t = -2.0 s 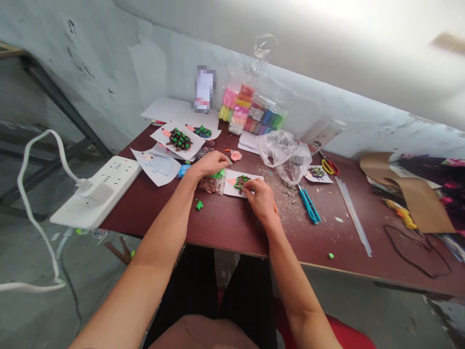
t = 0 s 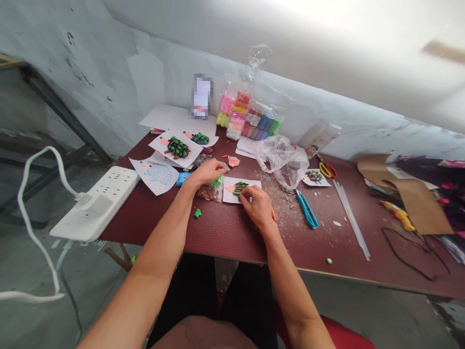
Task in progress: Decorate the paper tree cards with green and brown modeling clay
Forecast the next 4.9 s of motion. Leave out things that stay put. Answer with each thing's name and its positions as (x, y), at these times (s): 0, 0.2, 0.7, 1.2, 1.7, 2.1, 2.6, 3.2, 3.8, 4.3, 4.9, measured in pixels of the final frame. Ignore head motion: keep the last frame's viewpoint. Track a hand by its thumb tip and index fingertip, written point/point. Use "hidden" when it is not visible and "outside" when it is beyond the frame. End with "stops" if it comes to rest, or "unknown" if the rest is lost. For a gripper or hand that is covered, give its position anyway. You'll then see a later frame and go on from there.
lump of bright green modeling clay: (217, 181) (216, 181) (219, 179) (232, 180) (234, 179) (236, 179) (239, 176) (230, 174) (229, 175) (237, 193) (234, 188)
left hand: (226, 172)/(221, 178) (225, 172)/(220, 178) (227, 168)/(226, 174) (240, 166)/(239, 173) (241, 163)/(244, 170) (239, 164)/(245, 166) (242, 162)/(248, 165) (237, 159)/(241, 162) (237, 160)/(240, 165) (254, 184)/(254, 185) (248, 178)/(250, 174)
right hand: (242, 194)/(240, 197) (242, 195)/(240, 197) (244, 192)/(244, 196) (241, 185)/(237, 188) (239, 180)/(237, 176) (242, 184)/(241, 184) (241, 177)/(239, 176) (267, 170)/(264, 168) (257, 188)/(251, 187) (252, 186)/(245, 183) (252, 185)/(243, 174)

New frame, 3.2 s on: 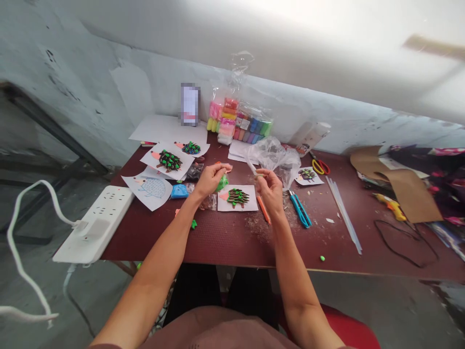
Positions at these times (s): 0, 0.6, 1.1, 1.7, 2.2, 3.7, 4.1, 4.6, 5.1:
lump of bright green modeling clay: (222, 182) (221, 183) (230, 201) (227, 195) (221, 188) (218, 194) stops
left hand: (227, 168)/(233, 169) (228, 169)/(231, 172) (245, 191)/(246, 191) (240, 185)/(242, 181) (233, 179)/(231, 182) (223, 184)/(225, 187) stops
right hand: (257, 177)/(255, 175) (248, 194)/(244, 193) (244, 193)/(237, 190) (244, 191)/(235, 181) (235, 203)/(234, 205) (236, 201)/(235, 204) (243, 197)/(242, 197) (242, 198)/(238, 197) (237, 201)/(234, 202)

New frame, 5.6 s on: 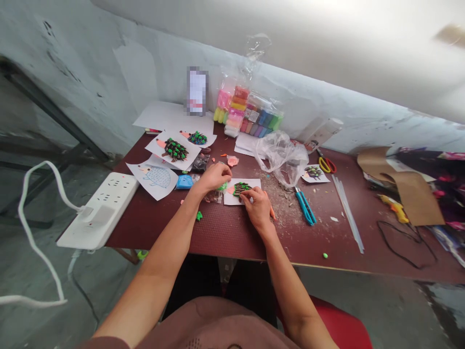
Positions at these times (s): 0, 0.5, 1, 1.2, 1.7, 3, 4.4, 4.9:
left hand: (229, 178)/(231, 180) (229, 178)/(231, 180) (236, 177)/(237, 179) (244, 181)/(242, 180) (239, 171)/(237, 172) (233, 175)/(233, 175) stops
right hand: (241, 194)/(239, 196) (241, 194)/(239, 196) (250, 189)/(246, 189) (245, 186)/(244, 182) (265, 176)/(264, 189) (257, 185)/(254, 183) (253, 186)/(251, 187) (252, 186)/(249, 186)

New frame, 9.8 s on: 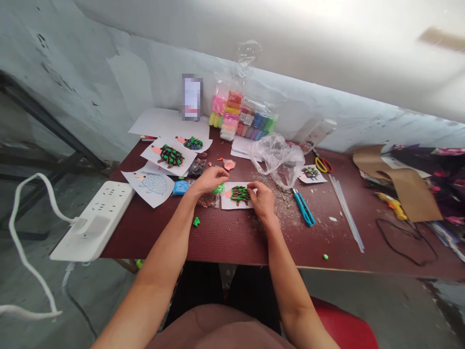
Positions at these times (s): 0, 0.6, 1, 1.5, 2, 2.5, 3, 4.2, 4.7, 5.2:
lump of bright green modeling clay: (219, 188) (218, 189) (218, 189) (224, 192) (227, 193) (227, 194) (228, 194) (221, 191) stops
left hand: (227, 179)/(229, 179) (227, 179)/(229, 179) (227, 179)/(229, 180) (236, 181)/(238, 181) (236, 185)/(241, 186) (237, 188)/(241, 190) (243, 186)/(244, 186) (229, 181)/(233, 177) stops

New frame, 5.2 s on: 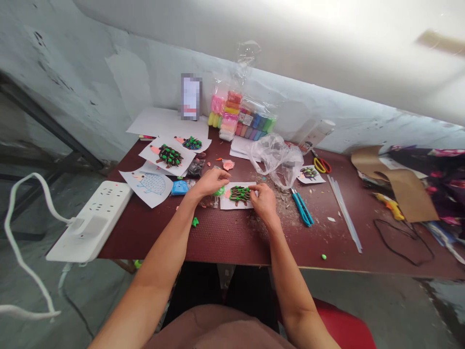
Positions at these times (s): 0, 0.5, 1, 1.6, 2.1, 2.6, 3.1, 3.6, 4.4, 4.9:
lump of bright green modeling clay: (219, 191) (219, 191) (222, 185) (229, 188) (232, 193) (225, 184) (223, 182) (221, 182) (219, 186) (218, 188)
left hand: (228, 181)/(232, 178) (228, 181)/(232, 178) (231, 174)/(233, 177) (236, 174)/(240, 176) (240, 179)/(243, 179) (234, 170)/(237, 172) (230, 169)/(234, 169) (232, 168)/(233, 170) (225, 175)/(228, 176) (224, 177)/(228, 178)
right hand: (252, 191)/(246, 189) (252, 192)/(246, 189) (254, 185)/(251, 188) (234, 190)/(231, 189) (235, 194)/(234, 200) (260, 190)/(257, 187) (257, 195)/(256, 197) (254, 197)/(253, 195) (254, 198)/(251, 197) (252, 197)/(250, 197)

